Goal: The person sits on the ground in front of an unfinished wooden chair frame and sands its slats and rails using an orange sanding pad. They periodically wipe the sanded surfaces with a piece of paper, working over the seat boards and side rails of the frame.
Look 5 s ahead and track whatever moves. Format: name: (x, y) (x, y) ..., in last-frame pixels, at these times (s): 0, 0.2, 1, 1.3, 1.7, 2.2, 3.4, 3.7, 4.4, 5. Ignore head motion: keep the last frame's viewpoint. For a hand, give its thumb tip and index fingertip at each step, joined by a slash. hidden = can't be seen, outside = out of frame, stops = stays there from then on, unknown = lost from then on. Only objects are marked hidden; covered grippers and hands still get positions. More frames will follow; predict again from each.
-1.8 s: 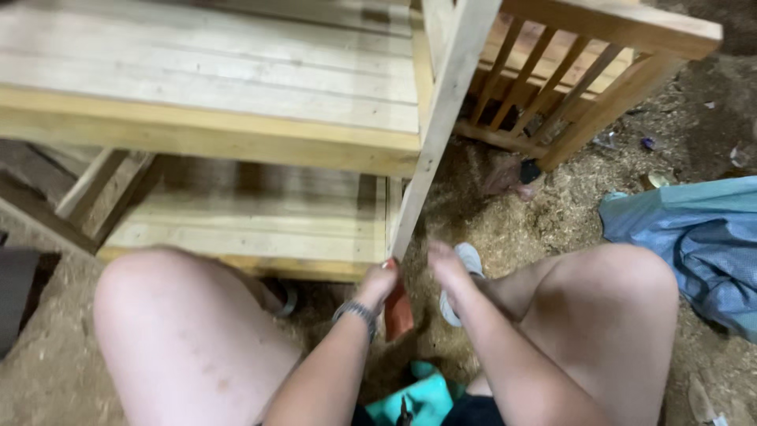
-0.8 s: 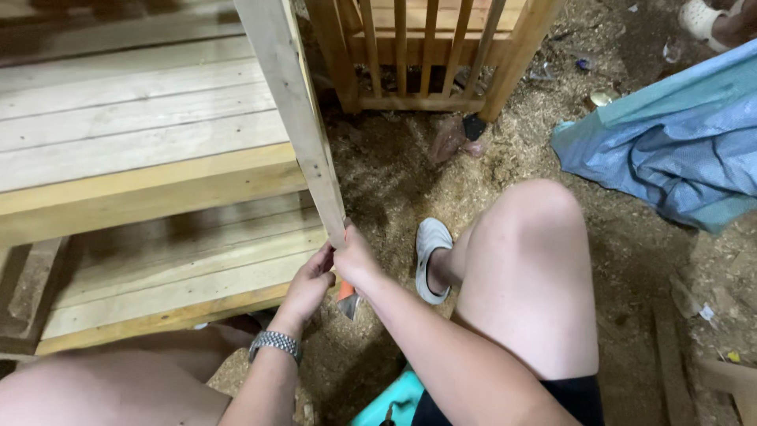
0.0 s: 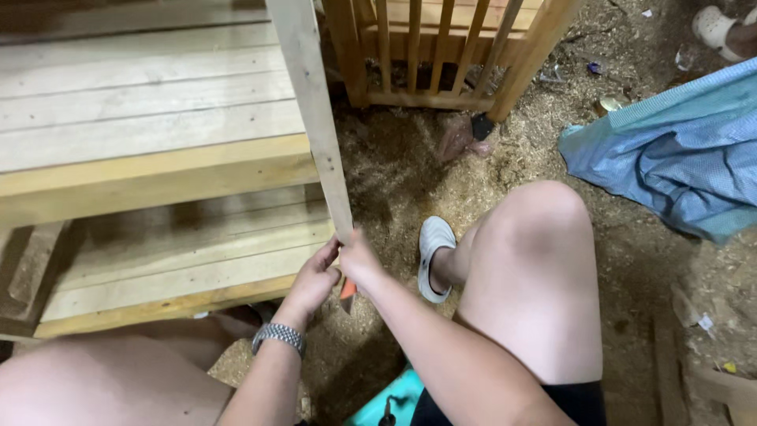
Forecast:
orange sandpaper sheet with white backing: (348, 288) (352, 292) (323, 297) (319, 296) (308, 290) (309, 300) (282, 274) (275, 274) (270, 261) (268, 278)
left hand: (335, 274)/(339, 235) (328, 276)/(328, 237) (303, 269)/(314, 247) (291, 275)/(306, 251) (280, 272)/(297, 252) (273, 282)/(292, 267) (214, 287)/(225, 287) (225, 284)/(232, 282) (235, 284)/(232, 274) (233, 299)/(229, 288)
right hand: (347, 252)/(342, 232) (342, 261)/(332, 236) (319, 258)/(339, 228) (317, 258)/(311, 239) (298, 251)/(297, 229) (303, 294)/(293, 265) (281, 266)/(308, 263) (283, 267)/(309, 265) (280, 259)/(303, 257) (272, 270)/(293, 260)

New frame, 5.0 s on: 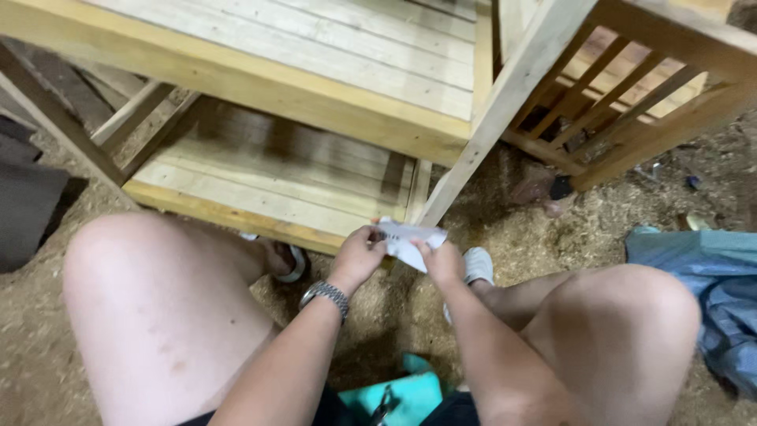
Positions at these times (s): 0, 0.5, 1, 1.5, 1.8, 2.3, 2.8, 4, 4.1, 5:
orange sandpaper sheet with white backing: (408, 241) (410, 239) (420, 211) (409, 274) (407, 264) (370, 214) (391, 175) (351, 95) (342, 88) (627, 82)
left hand: (385, 244)/(377, 234) (384, 243)/(379, 236) (381, 246)/(375, 236) (384, 261)/(374, 240) (384, 268)/(386, 261) (356, 225)/(376, 220) (382, 228)/(409, 225) (216, 123)/(223, 23) (210, 103)/(221, 12) (543, 10)/(526, 50)
right hand: (410, 236)/(422, 237) (413, 237)/(426, 238) (428, 222)/(437, 221) (412, 279)/(432, 280) (409, 266)/(425, 261) (337, 252)/(405, 198) (385, 229)/(426, 160) (339, 137)/(312, 70) (342, 133)/(311, 63) (612, 117)/(634, 60)

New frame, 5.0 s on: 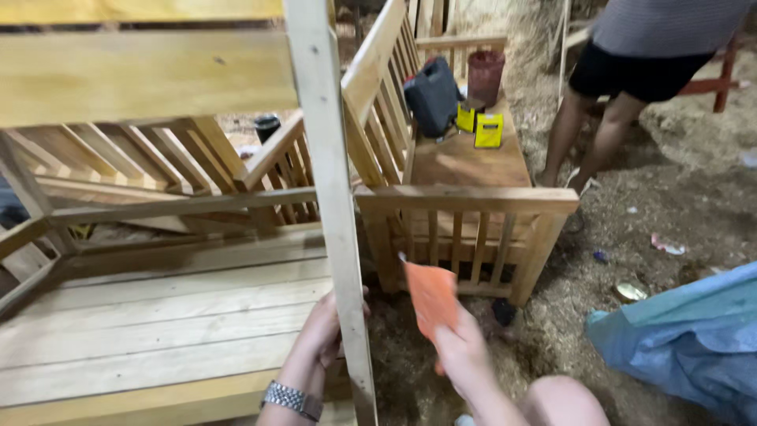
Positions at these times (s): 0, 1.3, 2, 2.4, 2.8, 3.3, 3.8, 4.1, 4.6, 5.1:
orange sandpaper sheet with white backing: (433, 302) (397, 293) (404, 242) (408, 237) (403, 248) (405, 247) (414, 250) (411, 252) (416, 252) (419, 261)
left hand: (358, 285)/(366, 302) (353, 312)/(368, 319) (368, 287)/(385, 290) (371, 290)/(382, 288) (351, 301)/(364, 292) (403, 332)/(332, 297) (402, 330)/(337, 290) (406, 331)/(339, 287) (400, 329)/(338, 285) (399, 330)/(337, 285)
right hand: (437, 329)/(430, 286) (415, 331)/(359, 285) (404, 258)/(365, 231) (416, 252)/(375, 225) (417, 271)/(376, 239) (403, 270)/(366, 244) (417, 287)/(366, 258) (418, 280)/(368, 258) (415, 281)/(370, 263) (411, 298)/(371, 280)

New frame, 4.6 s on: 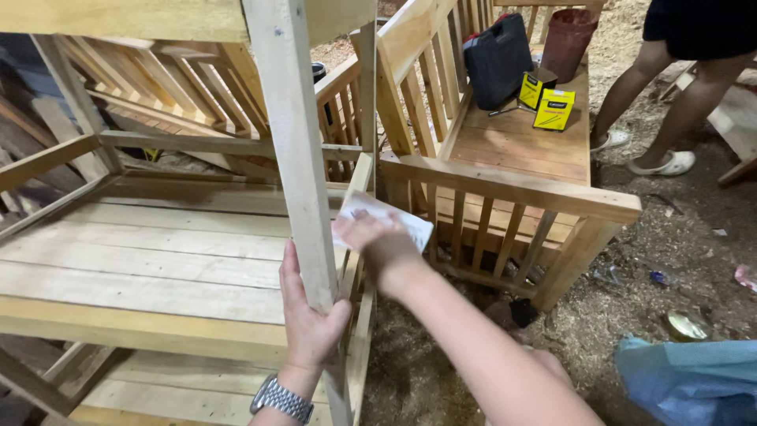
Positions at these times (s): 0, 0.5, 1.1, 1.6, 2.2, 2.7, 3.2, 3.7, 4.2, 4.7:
orange sandpaper sheet with white backing: (382, 226) (382, 236) (368, 235) (362, 240) (359, 233) (370, 210) (372, 209) (373, 211) (369, 221) (349, 237)
left hand: (341, 300)/(286, 242) (340, 300)/(287, 243) (339, 298)/(281, 242) (340, 303)/(328, 264) (344, 314)/(338, 291) (348, 311)/(339, 284) (345, 315)/(339, 287) (343, 315)/(337, 285) (337, 317)/(333, 286) (340, 317)/(336, 294)
right hand: (373, 256)/(332, 227) (364, 271)/(327, 245) (363, 270)/(330, 240) (368, 279)/(345, 228) (358, 255)/(364, 204) (359, 220)/(335, 192) (374, 223)/(346, 194) (366, 220)/(343, 194) (356, 225)/(328, 202) (358, 231)/(360, 209)

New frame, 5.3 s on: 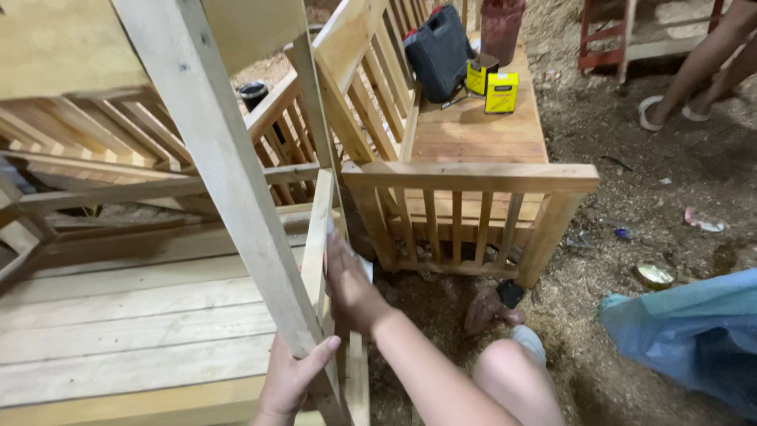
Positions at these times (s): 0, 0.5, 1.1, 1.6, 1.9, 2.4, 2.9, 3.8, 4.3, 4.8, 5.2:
orange sandpaper sheet with white backing: (347, 260) (337, 264) (334, 256) (328, 258) (249, 222) (199, 252) (257, 248) (245, 262) (249, 278) (234, 297) (233, 309)
left hand: (332, 341)/(319, 311) (334, 340)/(324, 317) (337, 338)/(314, 292) (333, 335)/(305, 280) (285, 323)/(272, 274) (196, 262)/(213, 251) (248, 269)/(261, 234) (237, 293)/(251, 253) (242, 316)/(252, 268) (233, 318)/(250, 288) (227, 333)/(252, 307)
right hand: (338, 287)/(327, 221) (336, 297)/(299, 248) (327, 284)/(282, 264) (317, 289)/(297, 268) (282, 225)/(285, 198) (268, 222)/(277, 196) (273, 256)/(285, 211) (202, 280)/(261, 221) (192, 282)/(254, 226) (217, 273)/(271, 224) (210, 276)/(271, 223)

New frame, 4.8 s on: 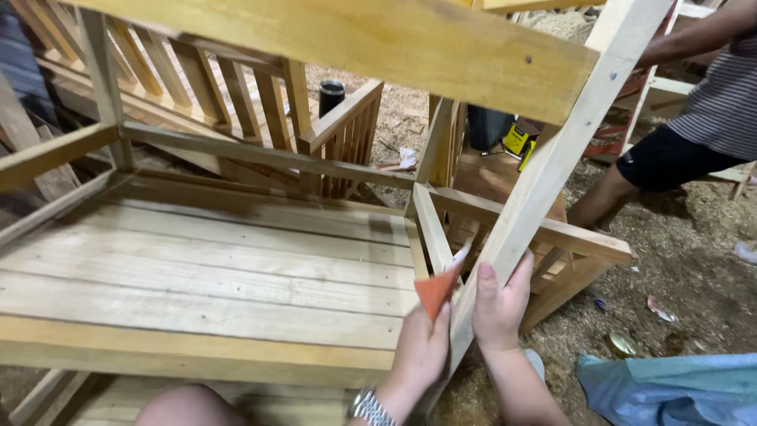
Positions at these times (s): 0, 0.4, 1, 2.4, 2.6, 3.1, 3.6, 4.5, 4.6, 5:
orange sandpaper sheet with white backing: (440, 284) (442, 294) (438, 277) (443, 259) (441, 232) (434, 230) (438, 260) (436, 218) (435, 229) (434, 210)
left hand: (447, 302)/(449, 281) (446, 312)/(451, 296) (444, 297)/(447, 285) (461, 278)/(446, 244) (458, 244)/(434, 228) (454, 242)/(447, 231) (457, 275)/(443, 239) (437, 233)/(441, 222) (438, 243)/(441, 233) (432, 222)/(438, 216)

